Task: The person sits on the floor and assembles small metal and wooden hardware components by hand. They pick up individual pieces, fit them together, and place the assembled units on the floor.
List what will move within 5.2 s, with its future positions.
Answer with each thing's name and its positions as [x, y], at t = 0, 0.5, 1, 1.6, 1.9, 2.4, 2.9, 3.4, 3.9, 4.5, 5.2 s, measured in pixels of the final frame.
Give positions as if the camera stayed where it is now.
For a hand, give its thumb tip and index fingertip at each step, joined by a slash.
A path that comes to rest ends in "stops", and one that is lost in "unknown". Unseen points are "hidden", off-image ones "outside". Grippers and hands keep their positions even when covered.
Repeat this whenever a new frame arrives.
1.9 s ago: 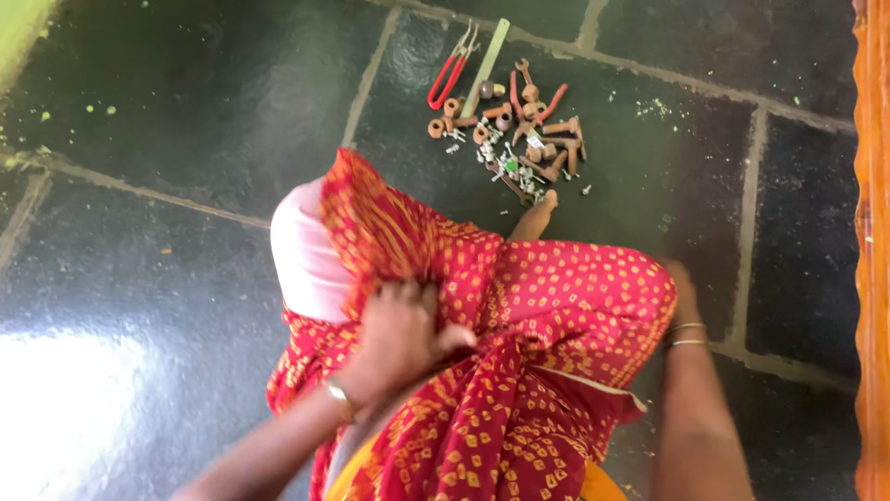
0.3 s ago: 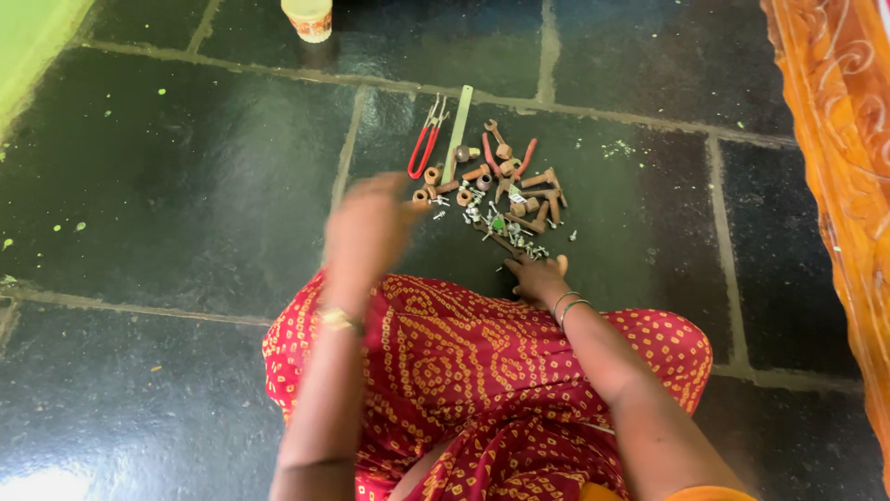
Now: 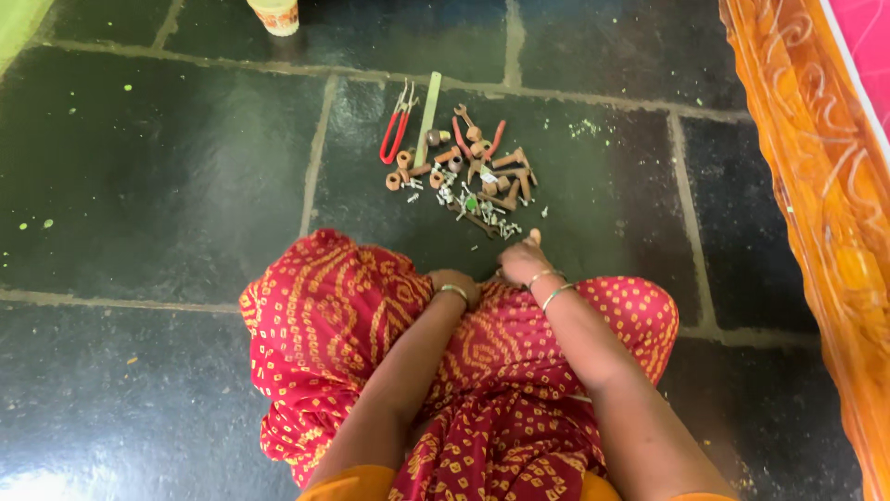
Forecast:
brass-coloured threaded bolt: [445, 136] [445, 136] [445, 136] [445, 136] [453, 130] [473, 157] [500, 196] [501, 206] [502, 201] stops
dark metal hex nut: [432, 138] [432, 138] [432, 138] [444, 126] [449, 121] hidden hidden hidden hidden hidden hidden
left hand: [484, 278]/[466, 257] [485, 286]/[466, 285] [479, 266]/[469, 260] [447, 153]/[451, 127] [451, 151]/[447, 135] [448, 157]/[442, 151] [477, 185]/[479, 185] [475, 195]/[484, 207] stops
right hand: [502, 273]/[507, 268] [498, 275]/[497, 259] [486, 261]/[480, 229] [486, 271]/[480, 236] [482, 248]/[481, 229] [478, 261]/[476, 234] [521, 186]/[503, 204] [491, 219]/[498, 201] [501, 214]/[509, 186] stops

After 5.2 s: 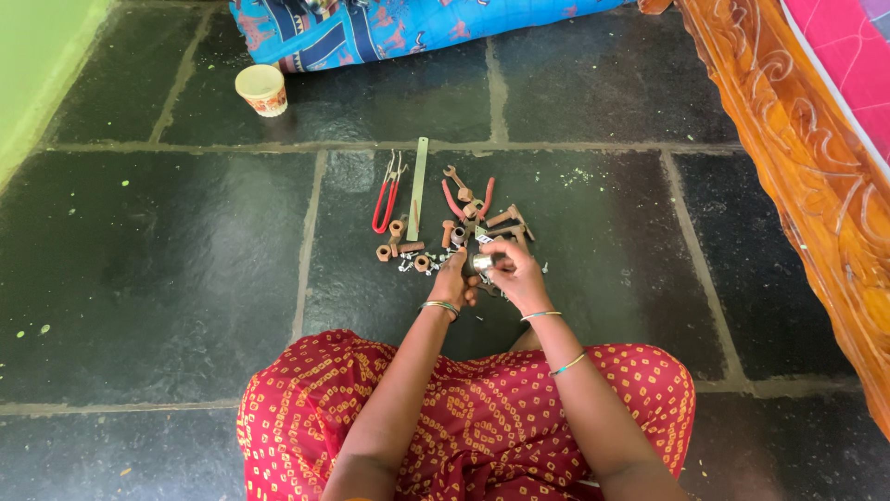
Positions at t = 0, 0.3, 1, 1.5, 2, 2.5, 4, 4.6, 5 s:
brass-coloured threaded bolt: [481, 262] [483, 261] [481, 260] [484, 259] [486, 262] [486, 262] [508, 253] stops
left hand: [460, 247]/[474, 263] [462, 249]/[475, 262] [459, 248]/[471, 261] [461, 249]/[472, 260] [466, 249]/[472, 261] [465, 249]/[471, 262] [500, 259]/[493, 264] [488, 273]/[475, 240] [494, 279]/[476, 233]
right hand: [485, 272]/[487, 248] [483, 264]/[485, 258] [484, 272]/[486, 251] [482, 267]/[484, 251] [485, 271]/[482, 254] [488, 277]/[487, 245] [520, 251]/[511, 254] [516, 253]/[508, 259] [512, 253]/[507, 264]

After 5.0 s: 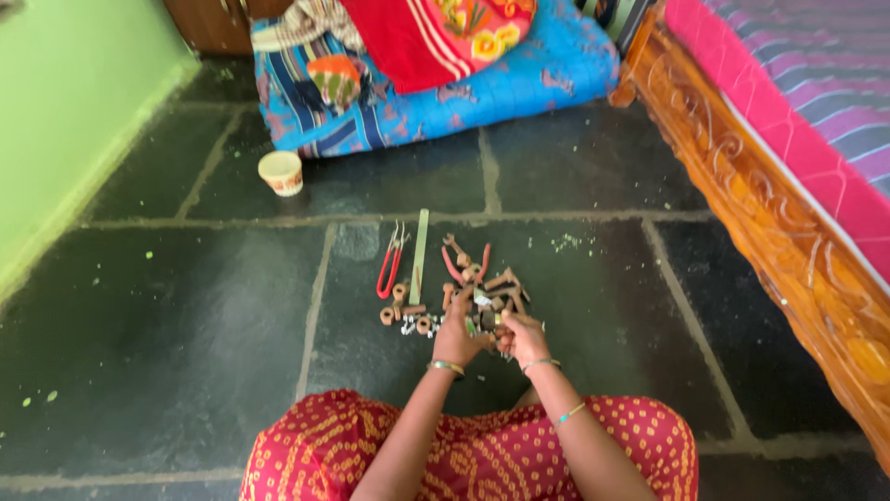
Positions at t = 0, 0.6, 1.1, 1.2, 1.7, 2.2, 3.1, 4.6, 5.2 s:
left hand: [487, 337]/[469, 293] [481, 321]/[475, 310] [486, 336]/[484, 304] [484, 324]/[477, 310] [485, 331]/[483, 300] [491, 340]/[470, 296] [489, 340]/[484, 302] [490, 338]/[481, 311] [492, 339]/[486, 312]

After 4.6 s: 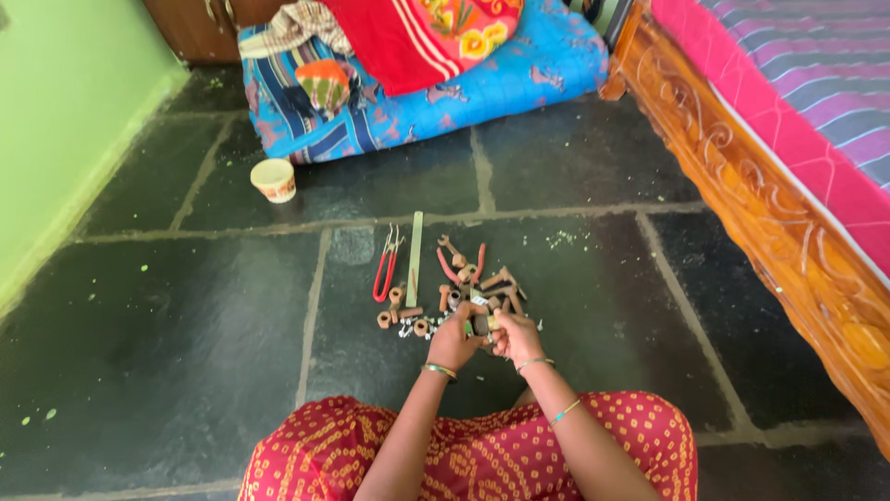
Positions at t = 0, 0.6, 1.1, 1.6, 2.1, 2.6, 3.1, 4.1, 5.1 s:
left hand: [487, 339]/[477, 312] [489, 340]/[481, 313] [492, 345]/[478, 306] [492, 344]/[470, 302] [484, 322]/[475, 310] [490, 330]/[480, 304] [486, 334]/[478, 304] [483, 336]/[460, 299] [487, 338]/[467, 302]

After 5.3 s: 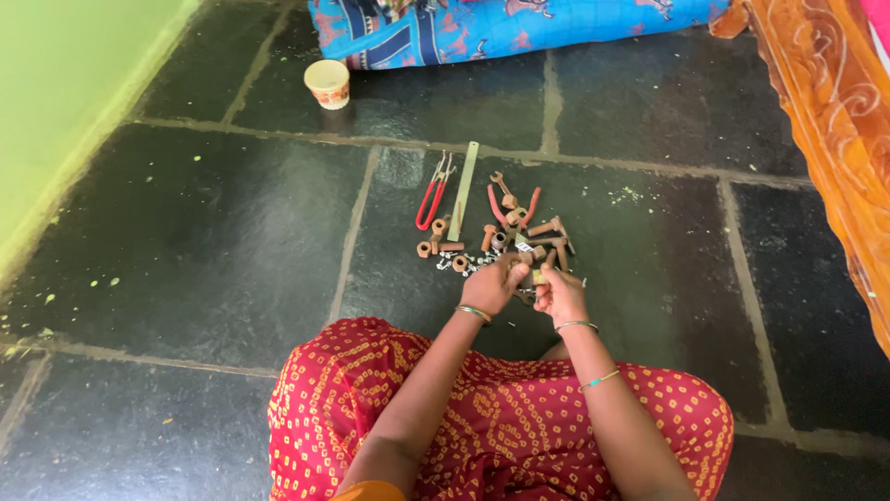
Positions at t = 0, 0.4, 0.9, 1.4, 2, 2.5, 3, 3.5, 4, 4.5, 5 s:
left hand: [529, 268]/[524, 258] [533, 276]/[517, 244] [539, 281]/[530, 251] [524, 264]/[508, 242] [534, 282]/[534, 251] [533, 277]/[515, 241] [533, 266]/[528, 256] [542, 278]/[530, 256] [543, 302]/[532, 254] [529, 267]/[521, 252] [533, 283]/[530, 261]

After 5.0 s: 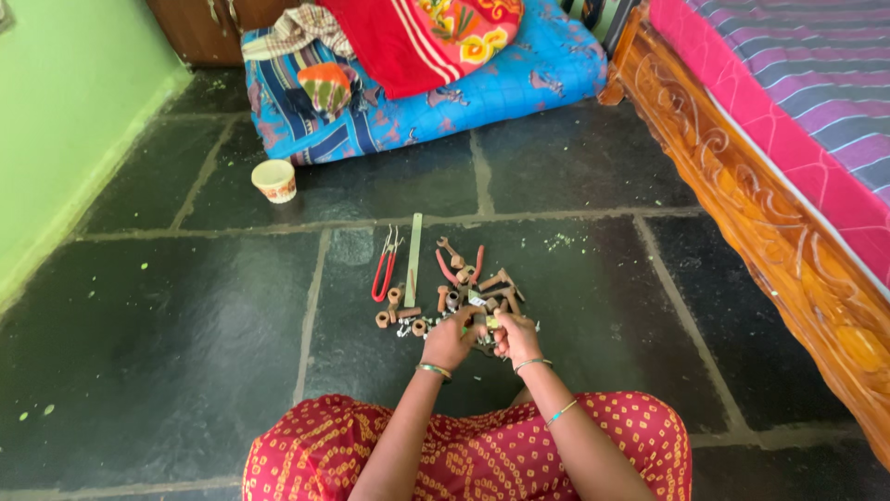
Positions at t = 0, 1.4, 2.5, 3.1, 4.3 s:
left hand: [483, 327]/[477, 307] [489, 334]/[470, 295] [483, 329]/[460, 294] [482, 317]/[464, 292] [481, 318]/[472, 307]

